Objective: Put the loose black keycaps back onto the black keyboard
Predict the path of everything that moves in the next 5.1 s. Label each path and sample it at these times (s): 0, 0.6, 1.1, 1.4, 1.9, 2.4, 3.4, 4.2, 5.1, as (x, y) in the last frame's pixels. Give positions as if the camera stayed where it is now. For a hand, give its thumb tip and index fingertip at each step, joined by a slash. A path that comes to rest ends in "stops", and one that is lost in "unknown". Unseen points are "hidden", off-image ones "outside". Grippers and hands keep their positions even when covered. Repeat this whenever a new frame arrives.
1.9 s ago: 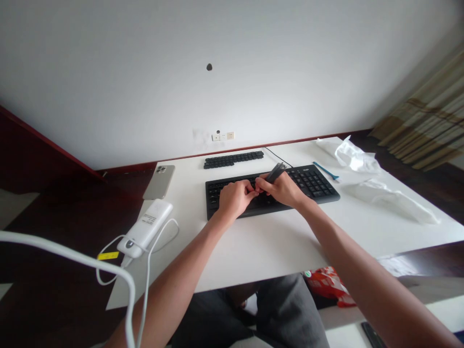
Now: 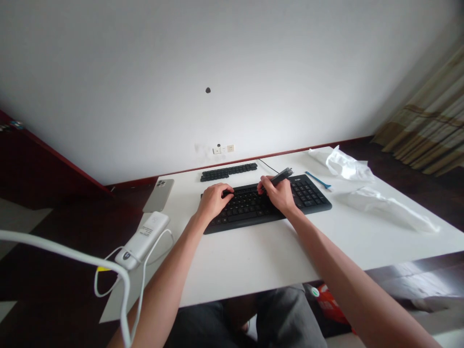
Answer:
dark gray keycap puller tool: (279, 179) (281, 178) (279, 178) (279, 177) (279, 177) (280, 177) (271, 179) (262, 182) (258, 186)
black keycap: (230, 192) (234, 177) (229, 176) (230, 174) hidden hidden (230, 175) stops
left hand: (233, 195)/(234, 193) (236, 180)/(238, 179) (231, 178)/(233, 177) (229, 177)/(233, 177) (228, 177)/(232, 180) (249, 189)/(246, 187) (264, 216)/(252, 202) (263, 215)/(252, 204) (253, 201)/(250, 201)
right hand: (262, 177)/(259, 190) (265, 175)/(260, 188) (263, 176)/(259, 190) (263, 177)/(260, 190) (263, 177)/(259, 190) (265, 175)/(261, 189) (257, 181)/(256, 194) (249, 186)/(254, 200) (247, 189)/(257, 201)

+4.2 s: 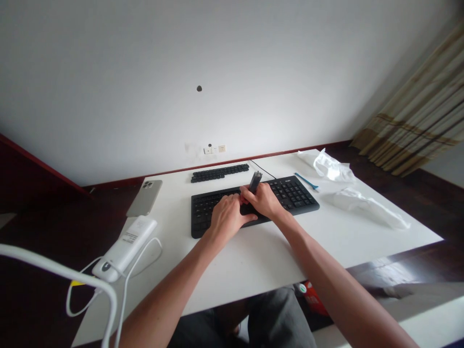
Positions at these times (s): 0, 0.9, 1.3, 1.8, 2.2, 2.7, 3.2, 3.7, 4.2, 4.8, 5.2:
dark gray keycap puller tool: (254, 184) (251, 187) (257, 184) (264, 182) (257, 187) (259, 185) (266, 182) stops
black keycap: hidden hidden hidden hidden hidden hidden (246, 200) (244, 203) (227, 193) (229, 196) (223, 187)
left hand: (255, 217)/(244, 205) (245, 203)/(242, 203) (246, 204)/(247, 203) (246, 204)/(247, 202) (241, 204)/(243, 204) (246, 204)/(246, 203) (247, 205)/(247, 203) (246, 206)/(245, 202) (229, 193)/(228, 196) (232, 198)/(234, 197) (223, 190)/(226, 185)
right hand: (242, 188)/(246, 202) (240, 191)/(250, 203) (246, 190)/(248, 202) (251, 189)/(249, 198) (246, 194)/(248, 204) (247, 192)/(249, 203) (251, 188)/(251, 199) (254, 181)/(253, 193) stops

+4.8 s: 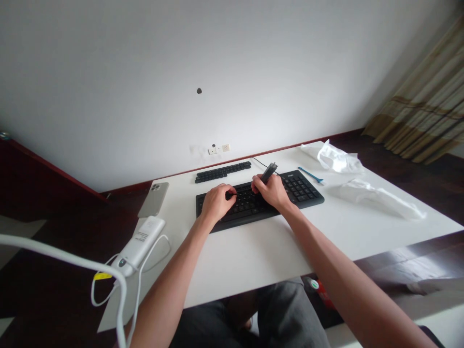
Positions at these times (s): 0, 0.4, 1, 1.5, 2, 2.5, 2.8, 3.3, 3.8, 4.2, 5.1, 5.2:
black keycap: (231, 194) (225, 185) (229, 176) (226, 176) (228, 176) (228, 176) (228, 174) (229, 175) stops
left hand: (234, 196)/(236, 195) (226, 189)/(228, 183) (228, 178)/(232, 179) (226, 178)/(229, 180) (227, 178)/(229, 180) (226, 179)/(230, 177) (229, 178)/(229, 179) (230, 178)/(232, 176) stops

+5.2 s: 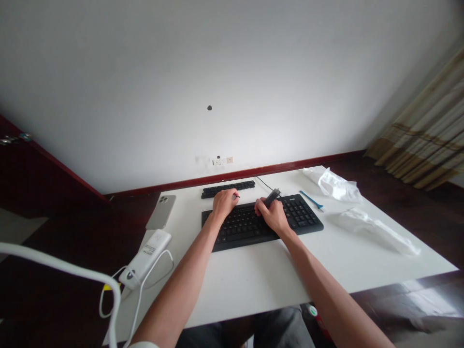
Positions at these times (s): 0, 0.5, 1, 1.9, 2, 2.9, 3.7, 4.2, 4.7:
left hand: (236, 198)/(239, 196) (237, 198)/(239, 197) (233, 196)/(236, 193) (235, 196)/(236, 197) (235, 196)/(236, 197) (232, 194)/(234, 196) (262, 229)/(255, 217) (267, 238)/(256, 221) (258, 227)/(251, 217)
right hand: (258, 201)/(257, 213) (258, 201)/(257, 213) (258, 201)/(257, 212) (259, 200)/(257, 212) (259, 201)/(257, 212) (259, 200)/(257, 212) (263, 192)/(261, 208) (260, 195)/(259, 209) (255, 198)/(255, 214)

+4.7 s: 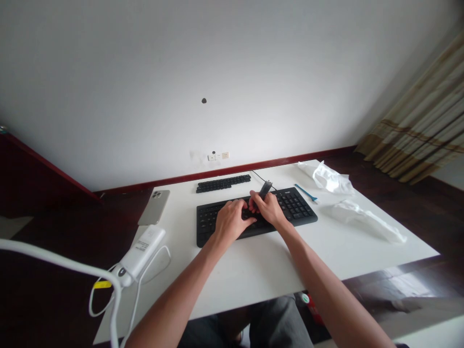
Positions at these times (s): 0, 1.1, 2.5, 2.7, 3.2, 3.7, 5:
dark gray keycap puller tool: (264, 191) hidden (254, 198) (257, 196) stops

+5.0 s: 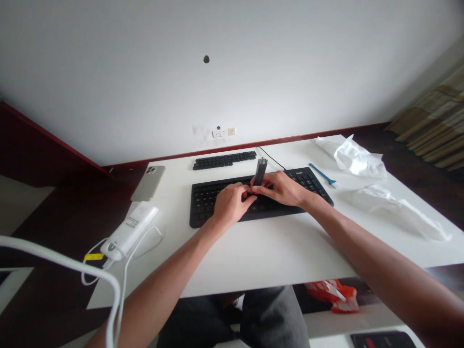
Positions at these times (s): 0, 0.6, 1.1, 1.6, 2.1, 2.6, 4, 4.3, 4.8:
dark gray keycap puller tool: (260, 174) (263, 173) (270, 174) (275, 173) (278, 168) (284, 160) stops
black keycap: hidden hidden (256, 192) (254, 192) (253, 193) (254, 194) (212, 175) (211, 174) (228, 171)
left hand: (255, 197)/(251, 197) (254, 195)/(253, 197) (254, 196)/(253, 196) (256, 198)/(253, 191) (256, 198)/(253, 193) (257, 197)/(254, 195) (206, 170)/(206, 170) (212, 176)/(210, 174) (229, 175)/(228, 173)
right hand: (253, 191)/(251, 189) (256, 190)/(254, 189) (260, 191)/(256, 189) (261, 190)/(257, 187) (265, 183)/(261, 180) (267, 172)/(265, 173) stops

